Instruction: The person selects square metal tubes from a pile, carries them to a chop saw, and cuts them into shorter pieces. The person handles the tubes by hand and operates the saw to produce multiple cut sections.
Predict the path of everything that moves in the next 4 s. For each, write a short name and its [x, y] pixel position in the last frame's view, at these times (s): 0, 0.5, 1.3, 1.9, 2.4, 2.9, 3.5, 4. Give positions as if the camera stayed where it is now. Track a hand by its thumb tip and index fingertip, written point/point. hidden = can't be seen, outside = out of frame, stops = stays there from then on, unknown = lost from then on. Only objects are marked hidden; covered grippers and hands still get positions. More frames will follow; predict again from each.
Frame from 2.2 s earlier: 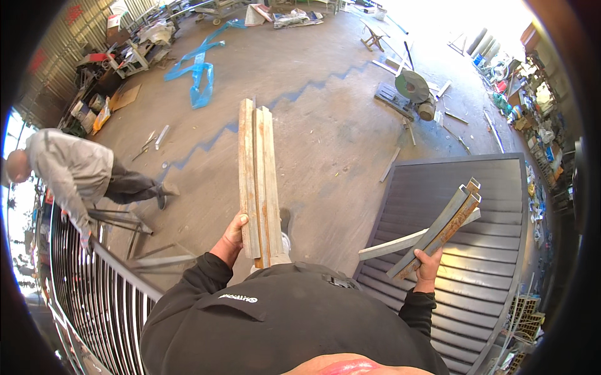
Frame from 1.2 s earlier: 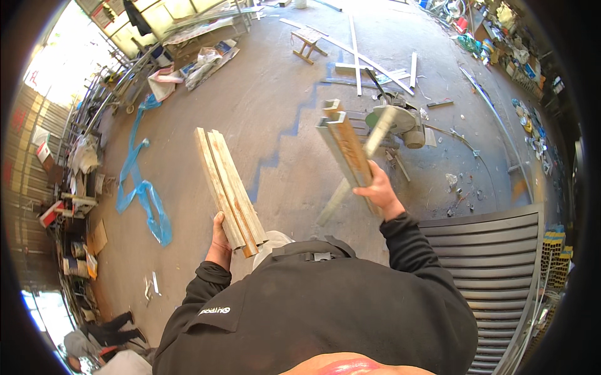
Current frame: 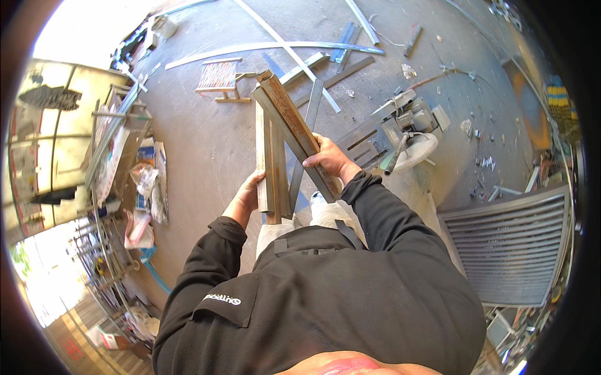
bundle of pale square metal tubes: [272, 164] [290, 138] [299, 147] [305, 153] stops
bundle of rusty and grey square metal tubes: [295, 134] [313, 117] [310, 149] [315, 157] [317, 158] [313, 161] stops
rust-stained square metal tube: hidden hidden hidden hidden hidden [309, 153] [315, 152] [319, 144]
left hand: [263, 172]/[276, 168] [289, 137]/[297, 142] [295, 155]/[297, 152] [294, 168]/[299, 152] [310, 149]/[317, 137] [281, 150]/[293, 139] [293, 147]/[302, 135] [316, 150]/[312, 144]
right hand: [305, 164]/[299, 140] [305, 142]/[312, 131] [303, 155]/[306, 152] [307, 161]/[310, 163] [314, 161]/[318, 165] [303, 157]/[308, 161] [307, 158]/[311, 161] [310, 159]/[319, 156]

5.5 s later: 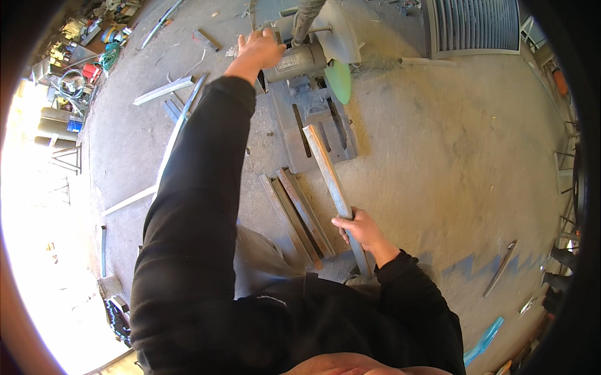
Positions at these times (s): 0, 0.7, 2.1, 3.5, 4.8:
rust-stained square metal tube: [338, 197] [327, 170] [305, 159] [314, 167] [275, 130]
left hand: [283, 43]/[267, 31] [336, 167]/[326, 166] [315, 161]/[314, 147] [305, 191]/[313, 180] [280, 138]/[276, 127]
right hand: [334, 219]/[339, 222] [331, 196]/[324, 212] [302, 210]/[298, 213] [309, 208]/[312, 208] [307, 222]/[315, 212]

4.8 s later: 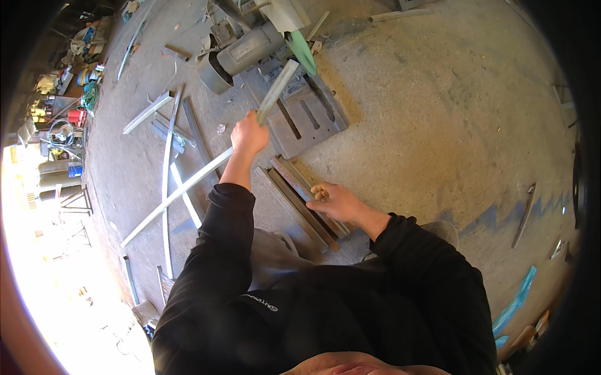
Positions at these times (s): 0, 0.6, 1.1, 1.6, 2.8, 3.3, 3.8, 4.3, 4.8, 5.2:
rust-stained square metal tube: [254, 120] [259, 113] [260, 113] [260, 116] [260, 112] [280, 124] [283, 131] [263, 131] [271, 130] [267, 128]
left hand: [261, 126]/[255, 117] [262, 118]/[257, 107] [260, 117]/[259, 108] [262, 120]/[263, 107] [262, 125]/[261, 117] [283, 125]/[277, 120] [287, 127]/[279, 120] [262, 140]/[270, 125] [272, 146]/[281, 133] [273, 148]/[282, 136]
right hand: [308, 206]/[315, 193] [313, 212]/[317, 199] [312, 212]/[316, 200] [312, 211]/[316, 200] [310, 214]/[314, 202] stops

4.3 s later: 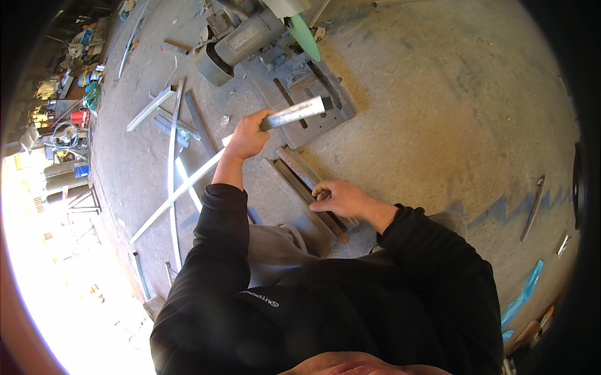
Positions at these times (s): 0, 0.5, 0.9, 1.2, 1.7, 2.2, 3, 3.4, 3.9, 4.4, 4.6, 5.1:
rust-stained square metal tube: [266, 123] [272, 123] [267, 121] [223, 110] [215, 126] [213, 125] [180, 167] [217, 198] [224, 195] stops
grey square metal tube: hidden hidden hidden hidden hidden hidden [306, 194] [306, 194] [304, 191] [292, 198] [292, 185] [299, 173]
left hand: [267, 131]/[274, 116] [277, 137]/[286, 123] [278, 139]/[286, 126] [257, 126]/[261, 110] [196, 114]/[202, 103] [192, 113]/[199, 105] [193, 159]/[189, 162] [231, 196]/[224, 198] [232, 193]/[223, 198] [234, 183]/[229, 179] [266, 190]/[261, 177] [306, 185]/[288, 181]
right hand: [311, 209]/[317, 195] [313, 208]/[320, 198] [314, 209]/[320, 197] [314, 207]/[320, 196] [315, 222]/[322, 213] [317, 220]/[324, 211] [324, 214]/[329, 206] [335, 211]/[342, 207] [312, 218]/[322, 207] [316, 220]/[320, 210] [321, 216]/[321, 205] [320, 209]/[312, 198]

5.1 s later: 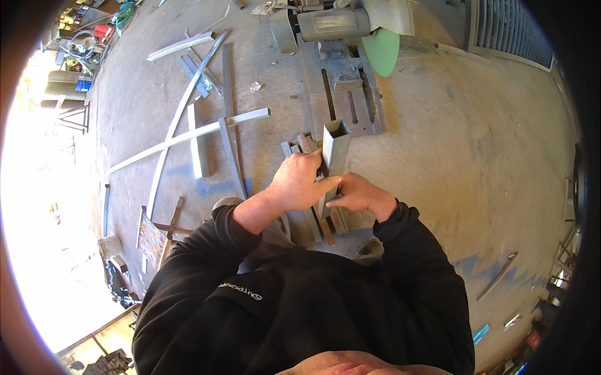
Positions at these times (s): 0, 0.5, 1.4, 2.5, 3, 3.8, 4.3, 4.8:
grey square metal tube: [332, 167] [327, 163] [308, 162] [345, 154] [331, 141] [344, 137] stops
left hand: [336, 180]/[318, 170] [334, 179]/[340, 164] [273, 114]/[282, 119] [341, 182]/[326, 170] [341, 153]/[330, 151] [364, 124]/[352, 122] stops
right hand: [329, 205]/[324, 193] [335, 199]/[336, 183] [329, 185]/[316, 159] [346, 149]/[351, 145] [351, 144]/[345, 154] [304, 182]/[314, 192] [303, 177]/[313, 185] [305, 177]/[314, 183]

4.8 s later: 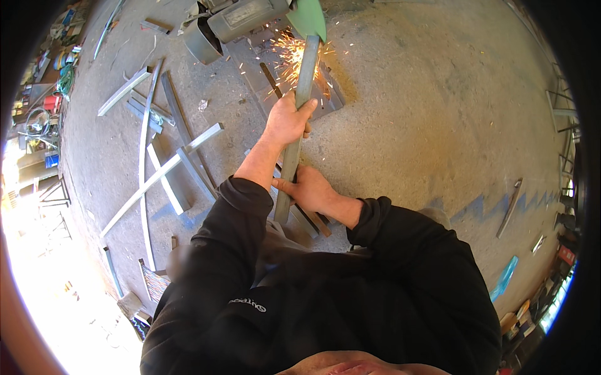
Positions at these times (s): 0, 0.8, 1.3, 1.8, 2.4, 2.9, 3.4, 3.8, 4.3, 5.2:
grey square metal tube: [297, 127] [297, 124] [298, 128] [302, 122] [305, 121] [231, 80] [238, 73] [239, 74] [243, 77] [255, 88]
left hand: [316, 101]/[305, 106] [317, 102]/[305, 102] [320, 117]/[308, 114] [300, 143]/[303, 128] [299, 145]/[307, 131] [240, 79]/[238, 68] [247, 72]/[247, 62] [249, 74]/[249, 64] [251, 77]/[250, 67] [259, 100]/[265, 87]
right hand: [273, 183]/[287, 184] [273, 182]/[285, 178] [275, 192]/[286, 185] [292, 208]/[305, 200] [293, 193]/[307, 174] [301, 213]/[309, 192] [307, 213]/[314, 191] [308, 214]/[316, 192] [308, 215]/[316, 193] [309, 219]/[316, 199]

